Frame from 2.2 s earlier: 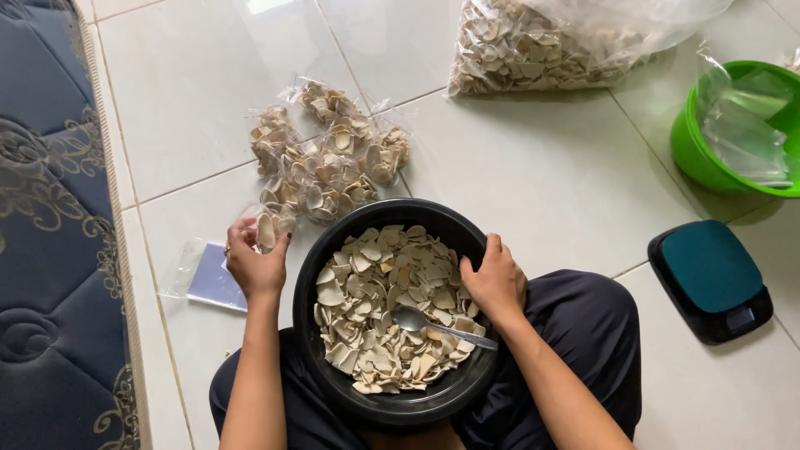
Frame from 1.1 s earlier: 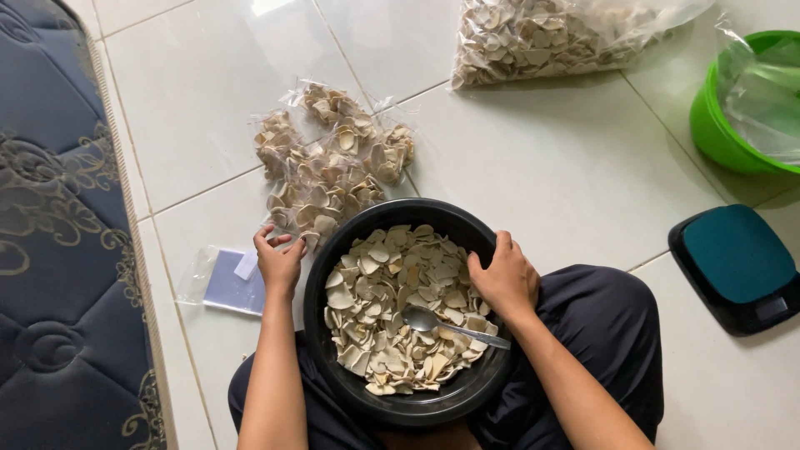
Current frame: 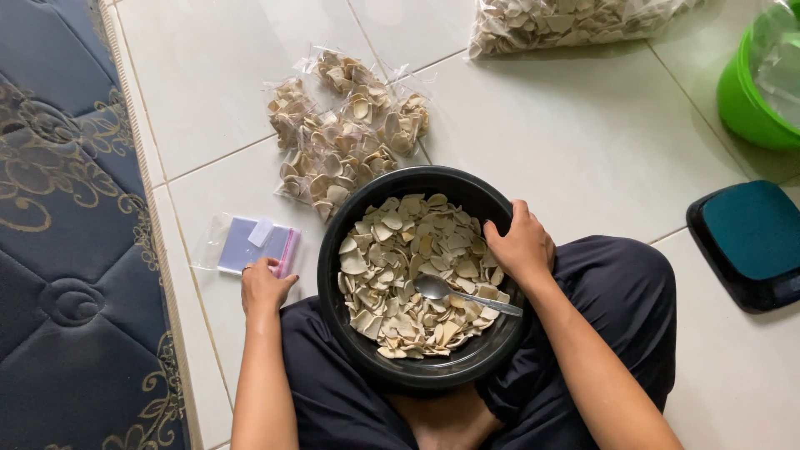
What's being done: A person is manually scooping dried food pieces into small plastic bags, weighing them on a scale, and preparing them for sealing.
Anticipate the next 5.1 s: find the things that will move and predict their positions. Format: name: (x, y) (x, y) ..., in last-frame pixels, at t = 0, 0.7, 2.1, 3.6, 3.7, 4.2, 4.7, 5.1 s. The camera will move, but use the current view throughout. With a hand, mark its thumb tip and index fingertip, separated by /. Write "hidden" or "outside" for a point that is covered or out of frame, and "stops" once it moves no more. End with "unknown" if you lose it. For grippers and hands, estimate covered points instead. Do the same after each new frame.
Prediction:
small clear plastic bag: hidden (257, 248) (260, 237) (420, 259) (419, 262) (410, 277) (410, 271) (413, 266)
left hand: (295, 279)/(276, 269) (264, 266)/(266, 265) (250, 249)/(249, 248) (392, 280)/(384, 261) (395, 282)/(386, 261) (405, 281)/(390, 268) (408, 287)/(400, 284) (408, 291)/(400, 280)
right hand: (490, 225)/(508, 211) (489, 225)/(508, 210) (488, 223)/(506, 209) (450, 248)/(446, 244) (446, 249)/(444, 245) (436, 262)/(441, 243) (411, 311)/(423, 286) (430, 292)/(429, 286)

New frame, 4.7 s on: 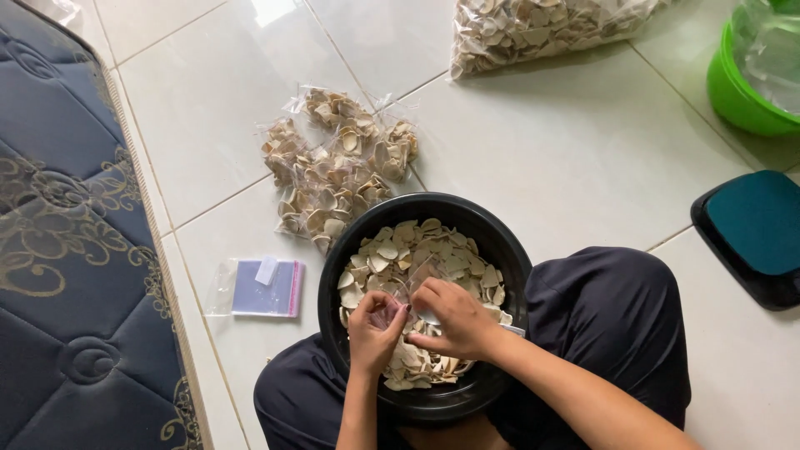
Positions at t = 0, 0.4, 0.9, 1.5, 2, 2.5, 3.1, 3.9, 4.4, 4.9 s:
small clear plastic bag: (408, 294) (410, 288) (420, 291) (413, 296) (415, 295) (414, 297) (417, 303) (424, 297) (432, 310) (429, 310)
left hand: (407, 310)/(398, 308) (406, 313)/(397, 304) (397, 312)/(384, 280) (401, 311)/(374, 275) (397, 308)/(366, 276) (399, 309)/(368, 278) (399, 307)/(371, 280) (411, 312)/(397, 288) (431, 320)/(425, 300) (414, 304)/(413, 295)
right hand: (411, 334)/(421, 307) (429, 313)/(426, 308) (436, 295)/(418, 285) (441, 306)/(425, 303) (435, 296)/(426, 293) (448, 287)/(437, 282) (438, 290)/(437, 281) (444, 287)/(437, 273) (433, 297)/(428, 279) (429, 302)/(425, 282)

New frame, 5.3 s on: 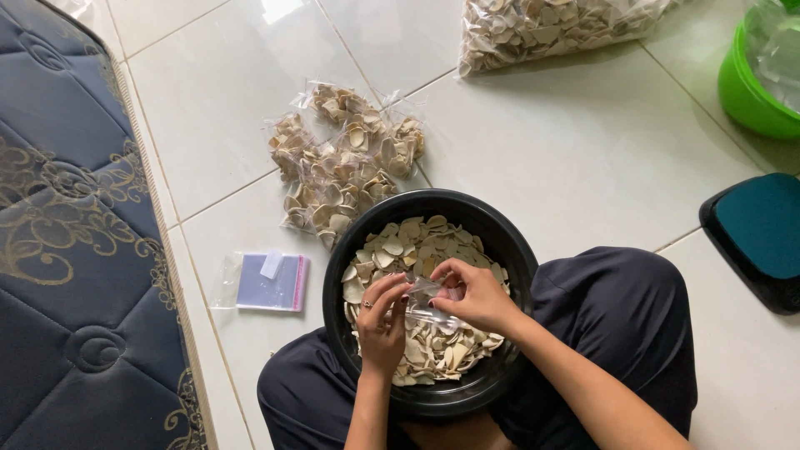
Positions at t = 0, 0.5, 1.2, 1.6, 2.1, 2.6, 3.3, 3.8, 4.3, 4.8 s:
left hand: (407, 298)/(411, 284) (406, 294)/(409, 283) (407, 294)/(406, 285) (408, 295)/(406, 286) (420, 302)/(418, 293) (418, 300)/(416, 292) (428, 305)/(423, 294) (424, 306)/(421, 295) (409, 291)/(412, 290) (402, 289)/(404, 288)
right hand: (437, 305)/(435, 283) (432, 292)/(444, 270) (434, 282)/(452, 287) (426, 292)/(440, 289) (423, 322)/(420, 305) (434, 309)/(424, 295) (432, 309)/(420, 294) (441, 308)/(423, 300) (451, 296)/(431, 296) (466, 293)/(472, 289)

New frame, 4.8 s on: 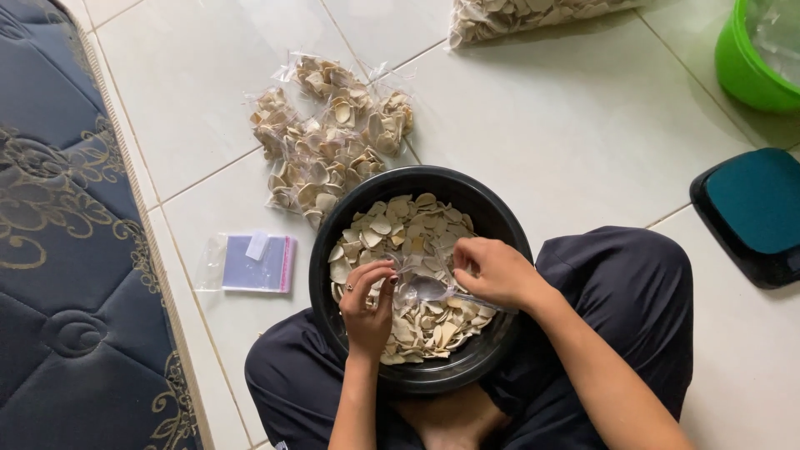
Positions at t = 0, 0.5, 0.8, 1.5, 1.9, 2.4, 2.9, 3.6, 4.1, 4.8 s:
small clear plastic bag: (416, 281) (401, 274) (385, 269) (347, 263) (349, 263) (349, 262) (353, 263) stops
metal spoon: (455, 295) (446, 264) (454, 226) (398, 229) (379, 259) (407, 270) (444, 264) (423, 293) (441, 255) (415, 272)
left hand: (395, 273)/(397, 272) (370, 268)/(373, 266) (351, 270)/(352, 267) (317, 275)/(318, 275) (316, 276)/(317, 274) (321, 275)/(321, 274) (323, 275)/(324, 273) stops
right hand: (459, 276)/(466, 272) (468, 274)/(463, 260) (483, 225)/(471, 216) (432, 229)/(417, 235) (425, 240)/(417, 251) (416, 249)/(413, 259) (460, 224)/(451, 244) (423, 277)/(423, 295) (479, 222)/(455, 248) (440, 240)/(426, 259)

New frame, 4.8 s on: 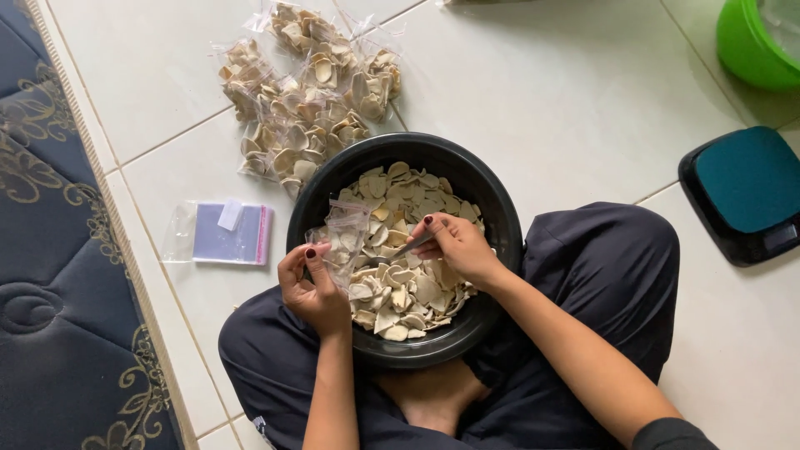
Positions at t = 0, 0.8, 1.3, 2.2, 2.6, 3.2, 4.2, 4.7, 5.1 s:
small clear plastic bag: (341, 236) (344, 235) (343, 235) (368, 238) (393, 248) (375, 245) (345, 245) stops
metal spoon: (402, 250) (409, 258) (408, 265) (478, 227) (490, 209) (425, 212) (483, 225) (449, 252) (446, 259)
left hand: (310, 249)/(309, 248) (311, 247)/(311, 247) (311, 247)/(311, 246) (347, 246)/(346, 244) (374, 245)/(375, 243) (336, 243)/(340, 241) (311, 241)/(321, 241) (314, 243)/(322, 242) (306, 248)/(315, 243)
right hand: (428, 217)/(414, 236) (424, 215)/(415, 237) (419, 226)/(411, 246) (528, 172)/(505, 198) (564, 164)/(532, 186) (505, 192)/(465, 195) (504, 175)/(490, 205) (454, 214)/(448, 236) (450, 218)/(446, 244)

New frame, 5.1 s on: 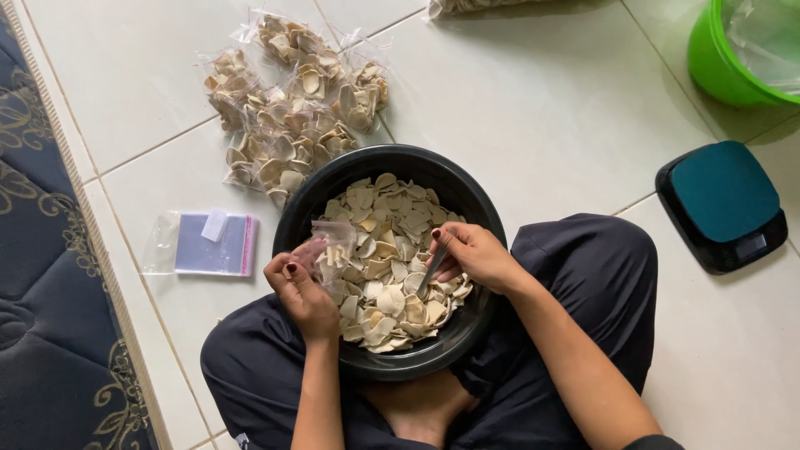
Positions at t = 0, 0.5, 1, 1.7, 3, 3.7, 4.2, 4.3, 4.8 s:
small clear plastic bag: (331, 252) (349, 267) (351, 280) (350, 284) (368, 275) (378, 269) (357, 252) (353, 247) (328, 231)
metal spoon: (431, 267) (449, 250) (465, 221) (465, 216) (469, 213) (406, 246) (437, 191) (447, 190) (445, 226)
left hand: (290, 260)/(299, 255) (309, 252)/(328, 246) (304, 285)/(327, 231) (313, 262)/(354, 233) (347, 257)/(355, 247) (358, 264)/(360, 243) (317, 262)/(329, 233) (319, 263)/(320, 228) (331, 259)/(296, 231)
right hand: (434, 227)/(431, 252) (478, 191)/(465, 217) (527, 172)/(505, 193) (526, 171)/(504, 192) (540, 167)/(515, 186) (462, 213)/(443, 221) (531, 179)/(496, 182) (538, 175)/(504, 182) (473, 189)/(453, 211)

